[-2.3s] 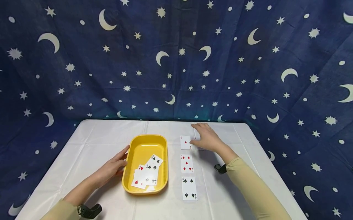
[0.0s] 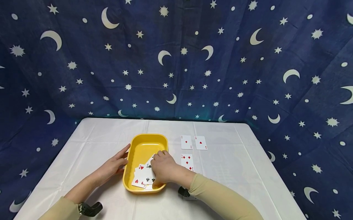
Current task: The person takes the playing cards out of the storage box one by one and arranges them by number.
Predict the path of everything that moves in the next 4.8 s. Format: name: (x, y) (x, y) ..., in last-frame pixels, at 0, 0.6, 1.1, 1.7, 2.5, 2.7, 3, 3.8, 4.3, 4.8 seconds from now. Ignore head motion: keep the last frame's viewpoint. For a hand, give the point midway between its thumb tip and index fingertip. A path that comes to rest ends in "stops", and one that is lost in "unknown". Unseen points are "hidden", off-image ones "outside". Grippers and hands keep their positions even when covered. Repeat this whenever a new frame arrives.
four of clubs playing card: (151, 174) (150, 173) (150, 168) (163, 154) (192, 160) (199, 165) (206, 173) (210, 186) (210, 186) (211, 190)
right hand: (154, 177) (154, 177) (151, 170) (164, 156) (194, 161) (200, 167) (207, 175) (212, 188) (212, 189) (208, 179)

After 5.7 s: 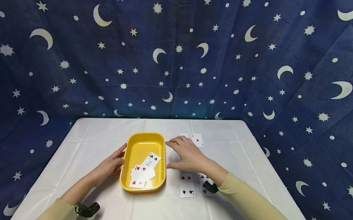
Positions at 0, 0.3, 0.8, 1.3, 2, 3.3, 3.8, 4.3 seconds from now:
four of hearts playing card: (139, 176) (139, 176) (139, 176) (138, 177) (139, 175) (142, 163) (158, 153) (188, 155)
right hand: (167, 155) (152, 159) (142, 170) (141, 180) (144, 179) (144, 165) (160, 154) (191, 155)

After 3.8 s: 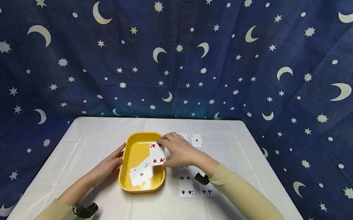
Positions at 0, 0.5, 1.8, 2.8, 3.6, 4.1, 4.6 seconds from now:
four of hearts playing card: (158, 153) (188, 155) (224, 182) (224, 184) (225, 185) (225, 185) hidden
right hand: (160, 154) (191, 155) (227, 183) (228, 184) (212, 163) (187, 155) (157, 156)

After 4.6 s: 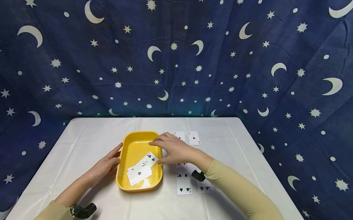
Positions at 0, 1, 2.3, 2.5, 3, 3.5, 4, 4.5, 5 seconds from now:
ace of clubs playing card: (140, 174) (139, 174) (139, 171) (140, 170) (140, 171) (140, 164) (155, 147) (183, 134) (203, 132)
right hand: (154, 155) (144, 173) (139, 175) (140, 174) (142, 173) (141, 166) (156, 148) (184, 135) (205, 133)

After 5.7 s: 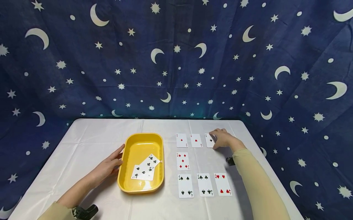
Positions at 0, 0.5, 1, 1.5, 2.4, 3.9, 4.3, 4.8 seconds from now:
right hand: (212, 141) (213, 142) (211, 136) (198, 135) (156, 149) (143, 175) stops

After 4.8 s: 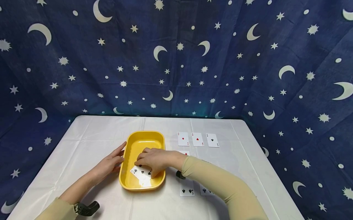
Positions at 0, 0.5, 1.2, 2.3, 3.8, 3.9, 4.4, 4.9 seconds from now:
five of spades playing card: (142, 172) (143, 172) (148, 154) (191, 143) (203, 159) stops
right hand: (144, 173) (144, 173) (150, 154) (193, 144) (204, 160) (204, 160) (199, 150) (175, 146)

